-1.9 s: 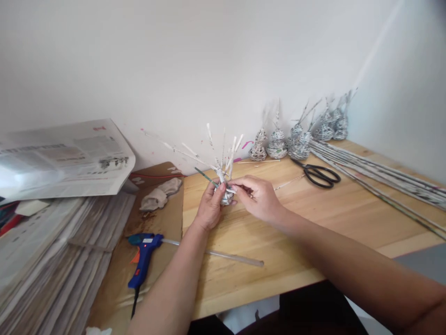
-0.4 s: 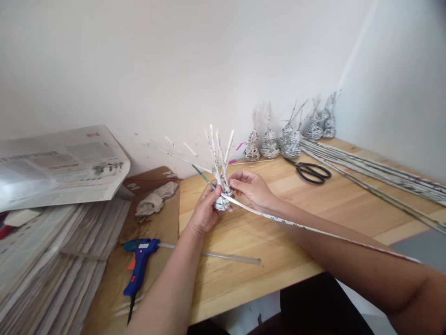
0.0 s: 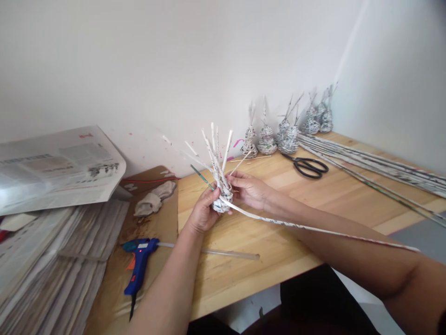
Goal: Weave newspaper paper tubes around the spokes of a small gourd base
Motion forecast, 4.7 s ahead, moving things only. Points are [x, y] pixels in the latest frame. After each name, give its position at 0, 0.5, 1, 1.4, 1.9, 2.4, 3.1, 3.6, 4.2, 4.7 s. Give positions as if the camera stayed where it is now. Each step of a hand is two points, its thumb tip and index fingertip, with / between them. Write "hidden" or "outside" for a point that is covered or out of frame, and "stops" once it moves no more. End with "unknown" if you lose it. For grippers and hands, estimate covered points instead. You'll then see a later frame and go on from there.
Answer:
woven newspaper gourd base with spokes and weaving tubes: [222, 199] [223, 197] [224, 196] [217, 192] [218, 195] [218, 196] [220, 197] [221, 199] [220, 198] [215, 197]
left hand: [221, 189]/[227, 187] [223, 193]/[224, 184] [225, 193]/[223, 186] [217, 184]/[217, 180] [220, 187]/[223, 183] [218, 185]/[219, 184] [223, 188]/[223, 185] [219, 184]/[223, 189] [224, 185]/[224, 185] [217, 181]/[220, 183]
right hand: [227, 178]/[228, 183] [228, 173]/[234, 179] [227, 173]/[235, 179] [223, 181]/[226, 181] [226, 184]/[225, 186] [225, 185]/[221, 187] [224, 186]/[221, 185] [222, 190]/[227, 193] [223, 184]/[227, 188] [218, 199]/[220, 196]

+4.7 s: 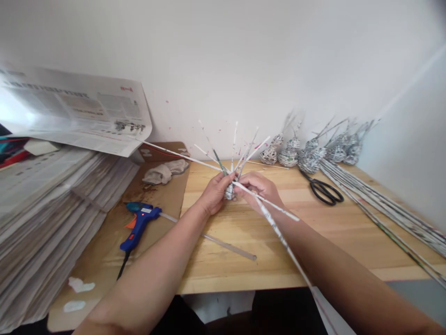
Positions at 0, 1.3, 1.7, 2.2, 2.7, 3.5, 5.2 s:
woven newspaper gourd base with spokes and weaving tubes: [230, 189] [235, 188] [236, 190] [238, 189] [237, 190] [236, 192] [220, 184]
left hand: [238, 174]/[237, 178] [246, 186]/[241, 181] [240, 187]/[239, 182] [246, 190]/[243, 188] [248, 188]/[243, 190] [245, 195]/[242, 196] [222, 167]/[227, 171]
right hand: [234, 191]/[236, 189] [246, 177]/[241, 178] [246, 177]/[243, 184] [247, 175]/[240, 181] [244, 178]/[241, 183] [243, 183]/[242, 183] [229, 192]/[234, 188]

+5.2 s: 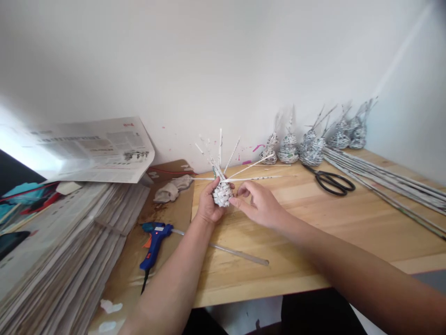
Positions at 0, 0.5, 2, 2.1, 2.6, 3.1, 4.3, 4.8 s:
woven newspaper gourd base with spokes and weaving tubes: [222, 193] [231, 196] [234, 194] [235, 194] [237, 199] [241, 195] [237, 193] [235, 193]
left hand: [221, 177]/[227, 179] [230, 179]/[233, 184] [234, 181]/[228, 182] [235, 181]/[229, 183] [236, 181]/[234, 185] [239, 185]/[238, 183] [242, 188]/[237, 184] [238, 184]/[234, 183]
right hand: [231, 200]/[235, 194] [239, 186]/[233, 182] [240, 189]/[238, 186] [241, 189]/[238, 186] [239, 192]/[239, 190] [239, 187]/[244, 187] [239, 185]/[245, 187] [240, 185]/[234, 185]

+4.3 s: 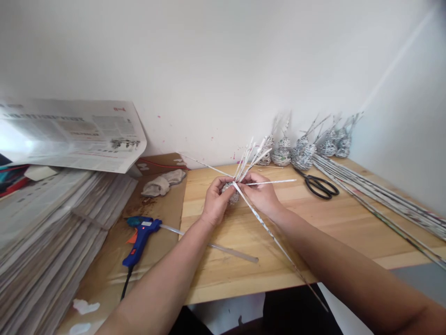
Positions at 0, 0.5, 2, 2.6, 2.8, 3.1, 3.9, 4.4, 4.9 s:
left hand: [237, 186]/[232, 182] [233, 182]/[229, 180] [229, 177]/[226, 176] [231, 179]/[224, 180] [229, 178]/[222, 180] [230, 178]/[222, 182] [229, 177]/[224, 182] [233, 181]/[228, 183] [242, 187]/[232, 185]
right hand: [235, 183]/[240, 185] [236, 183]/[230, 183] [238, 185]/[232, 177] [236, 187]/[232, 179] [237, 188]/[229, 181] [234, 190]/[227, 189] [238, 191]/[228, 196] [238, 183]/[237, 182] [237, 181]/[242, 184]

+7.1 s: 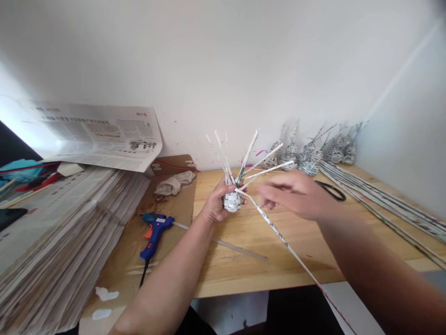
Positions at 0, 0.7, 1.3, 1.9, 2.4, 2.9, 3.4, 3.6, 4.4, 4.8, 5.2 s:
woven newspaper gourd base with spokes and weaving tubes: [232, 199] [242, 197] [244, 195] [240, 194] [240, 194] [241, 195] stops
left hand: [236, 187]/[236, 179] [248, 187]/[242, 184] [244, 180]/[245, 185] [239, 180]/[241, 182] [239, 181]/[240, 182] [240, 183]/[240, 184] [243, 184]/[243, 184] [243, 185]/[245, 185] [248, 194]/[252, 190] [251, 196]/[255, 188] [254, 200]/[255, 189]
right hand: [263, 194]/[264, 204] [250, 188]/[251, 185] [254, 184]/[256, 182] [247, 193]/[248, 192] [247, 192]/[246, 190] [250, 190]/[246, 189] [250, 191]/[248, 190] [250, 190]/[249, 192] [254, 189]/[249, 191] [252, 190]/[252, 191] [252, 190]/[248, 193]

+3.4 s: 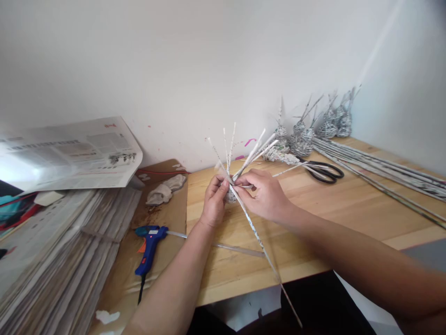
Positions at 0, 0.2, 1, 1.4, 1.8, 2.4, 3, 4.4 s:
left hand: [228, 181]/[230, 181] [229, 182]/[232, 181] [236, 191]/[240, 185] [240, 191]/[243, 183] [244, 195]/[243, 183] [226, 183]/[230, 177] [236, 187]/[241, 188] [234, 185]/[239, 183]
right hand: [237, 187]/[235, 186] [237, 186]/[237, 189] [241, 184]/[236, 187] [239, 185]/[239, 187] [239, 185]/[235, 189] [236, 194]/[240, 199] [239, 184]/[230, 177] [238, 186]/[231, 192]

